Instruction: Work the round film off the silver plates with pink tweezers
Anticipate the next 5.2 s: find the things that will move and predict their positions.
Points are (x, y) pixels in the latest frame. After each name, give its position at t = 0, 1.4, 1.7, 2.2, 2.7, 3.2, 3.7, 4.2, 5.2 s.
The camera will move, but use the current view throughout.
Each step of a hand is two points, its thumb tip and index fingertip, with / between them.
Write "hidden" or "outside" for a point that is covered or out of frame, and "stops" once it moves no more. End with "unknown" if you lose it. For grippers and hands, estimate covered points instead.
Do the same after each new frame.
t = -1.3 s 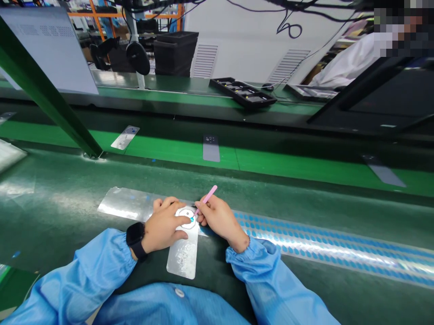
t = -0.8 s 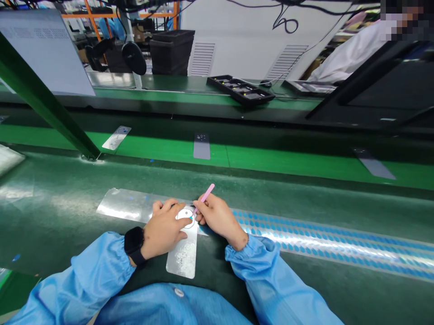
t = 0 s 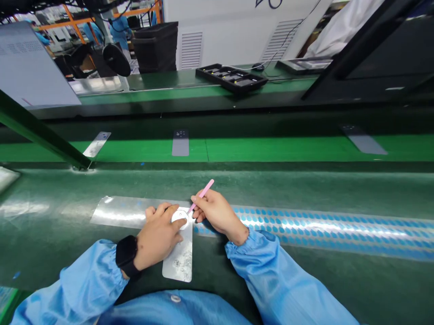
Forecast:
pink tweezers: (201, 195) (203, 193) (204, 193) (203, 193) (207, 205) (206, 205) (204, 198) (198, 195) (198, 196)
silver plate: (178, 246) (135, 127) (78, 150) stops
silver plate: (180, 143) (180, 143) (160, 132) (159, 135) (172, 235) (175, 240) (181, 243) stops
round blue film: hidden (136, 122) (81, 144) stops
round blue film: hidden hidden hidden hidden hidden (197, 228) (192, 224) (187, 220) (186, 219)
left hand: (181, 237)/(186, 224) (136, 124)/(140, 120) (165, 143)/(161, 139) (147, 136)/(150, 128) (157, 230)/(162, 217) (179, 233)/(183, 217) (186, 239)/(184, 216) stops
right hand: (188, 197)/(193, 203) (193, 189)/(197, 198) (194, 189)/(197, 197) (191, 190)/(196, 198) (195, 210)/(201, 213) (195, 209)/(198, 212) (190, 201)/(197, 208) (188, 199)/(191, 205) (188, 199)/(190, 204)

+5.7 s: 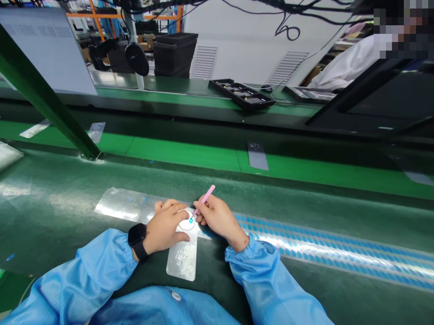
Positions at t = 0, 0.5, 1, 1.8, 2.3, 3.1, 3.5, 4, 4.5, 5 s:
pink tweezers: (204, 200) (205, 200) (204, 200) (208, 198) (208, 198) (214, 197) (217, 196) (213, 196) (214, 195) (221, 195)
silver plate: (182, 246) (182, 246) (182, 245) (179, 245) (178, 243) (177, 240) (164, 156) (148, 137) stops
silver plate: (258, 155) (258, 155) (258, 155) (258, 155) (258, 155) (258, 155) (258, 155) (201, 140) (195, 137) (179, 224)
round blue film: (191, 221) (191, 220) (191, 220) hidden hidden (184, 217) (169, 141) (151, 133) stops
left hand: (188, 242)/(187, 222) (189, 241)/(187, 225) (188, 242)/(191, 227) (188, 238)/(190, 224) (186, 237)/(190, 223) (182, 231)/(187, 219) (169, 141)/(175, 136) (204, 149)/(200, 144) (190, 136)/(190, 129) (167, 214)/(172, 212)
right hand: (194, 203)/(196, 207) (194, 203)/(197, 208) (194, 204)/(196, 207) (196, 198)/(199, 203) (196, 199)/(200, 204) (202, 194)/(205, 201) (209, 191)/(207, 199) (207, 189)/(206, 197) (204, 191)/(205, 198) (209, 192)/(213, 199)

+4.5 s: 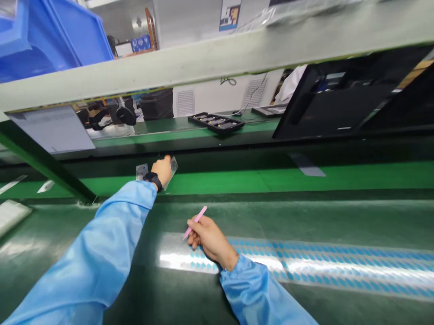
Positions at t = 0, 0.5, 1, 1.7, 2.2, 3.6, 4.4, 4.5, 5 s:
pink tweezers: (195, 222) (202, 221) (202, 219) (194, 231) (193, 229) (193, 230) (193, 229) (193, 229) (197, 226)
silver plate: (169, 172) (164, 255) (178, 271) (180, 283) stops
round blue film: hidden hidden (199, 226) (201, 253) (197, 251) (196, 250) (196, 252) (196, 251) hidden
left hand: (170, 169)/(170, 163) (154, 249)/(161, 246) (174, 263)/(173, 245) (181, 271)/(180, 249) (180, 270)/(180, 245) (181, 270)/(180, 246) (181, 271)/(181, 253) (181, 272)/(181, 256) (179, 268)/(182, 256)
right hand: (184, 219)/(189, 226) (191, 220)/(196, 226) (194, 220)/(195, 225) (181, 231)/(189, 238) (181, 230)/(187, 237) (183, 231)/(185, 237) (184, 232)/(186, 237) (184, 232)/(186, 237) (185, 224)/(191, 230)

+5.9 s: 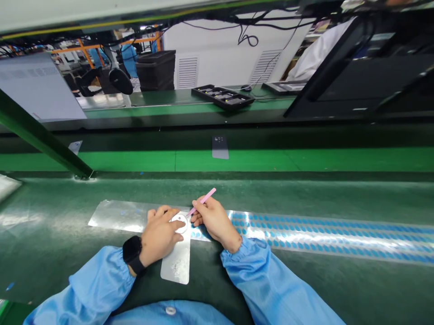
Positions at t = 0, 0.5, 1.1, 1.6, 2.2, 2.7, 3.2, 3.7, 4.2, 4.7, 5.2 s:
pink tweezers: (201, 202) (202, 202) (199, 203) (199, 204) (210, 202) (207, 201) (208, 201) (197, 203) stops
silver plate: (176, 249) (179, 236) (83, 152) stops
silver plate: (220, 147) (220, 147) (220, 147) (224, 126) (171, 225) (170, 251) stops
round blue film: hidden (178, 210) (150, 149) stops
round blue film: hidden hidden hidden hidden hidden (195, 218) (196, 219) (184, 224) stops
left hand: (180, 238)/(185, 229) (173, 218)/(177, 208) (201, 145)/(196, 141) (208, 149)/(204, 143) (161, 222)/(169, 218) (178, 235)/(179, 217) (181, 240)/(182, 222) (182, 242)/(183, 222) (181, 241)/(182, 221) (181, 240)/(182, 221) (181, 240)/(184, 225)
right hand: (190, 201)/(194, 206) (190, 198)/(195, 204) (188, 197)/(192, 204) (189, 197)/(193, 204) (197, 201)/(202, 205) (197, 203)/(201, 205) (196, 200)/(203, 209) (186, 204)/(190, 212) stops

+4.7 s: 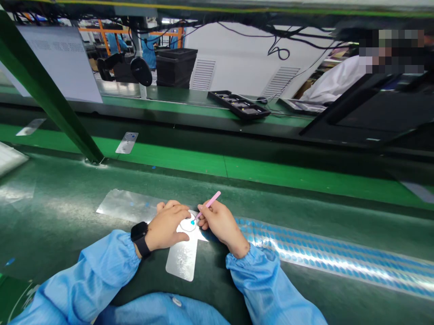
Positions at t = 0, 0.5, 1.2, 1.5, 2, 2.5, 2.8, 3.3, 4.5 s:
pink tweezers: (207, 205) (207, 206) (208, 205) (209, 204) (212, 204) (212, 204) (212, 204) (216, 201) (209, 203)
silver plate: (182, 247) (182, 247) (182, 247) (182, 246) (182, 246) (182, 245) (182, 245) (188, 183) (167, 152)
round blue film: (193, 222) (192, 223) (193, 222) (193, 223) (193, 222) (192, 222) (192, 222) (193, 167) (170, 147)
left hand: (188, 239)/(190, 220) (187, 239)/(191, 224) (188, 238)/(192, 228) (188, 236)/(191, 228) (186, 236)/(190, 226) (186, 236)/(191, 227) (184, 236)/(188, 225) (185, 169)/(190, 163) outside
right hand: (197, 206)/(199, 213) (198, 206)/(199, 211) (197, 206)/(199, 211) (198, 204)/(200, 210) (199, 203)/(202, 209) (199, 203)/(202, 208) (199, 203)/(202, 208) (207, 196)/(207, 203) (204, 196)/(205, 204)

